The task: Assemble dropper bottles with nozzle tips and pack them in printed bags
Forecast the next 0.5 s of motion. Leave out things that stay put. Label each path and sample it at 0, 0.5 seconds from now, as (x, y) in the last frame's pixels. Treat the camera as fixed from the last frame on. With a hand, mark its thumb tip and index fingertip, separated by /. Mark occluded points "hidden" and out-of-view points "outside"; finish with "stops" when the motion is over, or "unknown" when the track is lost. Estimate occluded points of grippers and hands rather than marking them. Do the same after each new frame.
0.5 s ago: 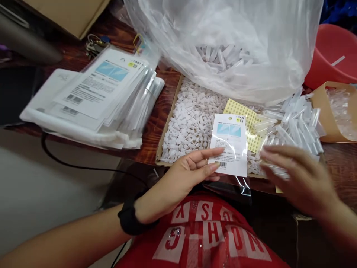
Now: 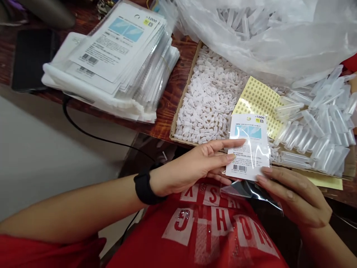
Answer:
left hand: (239, 157)/(245, 143) (239, 169)/(246, 143)

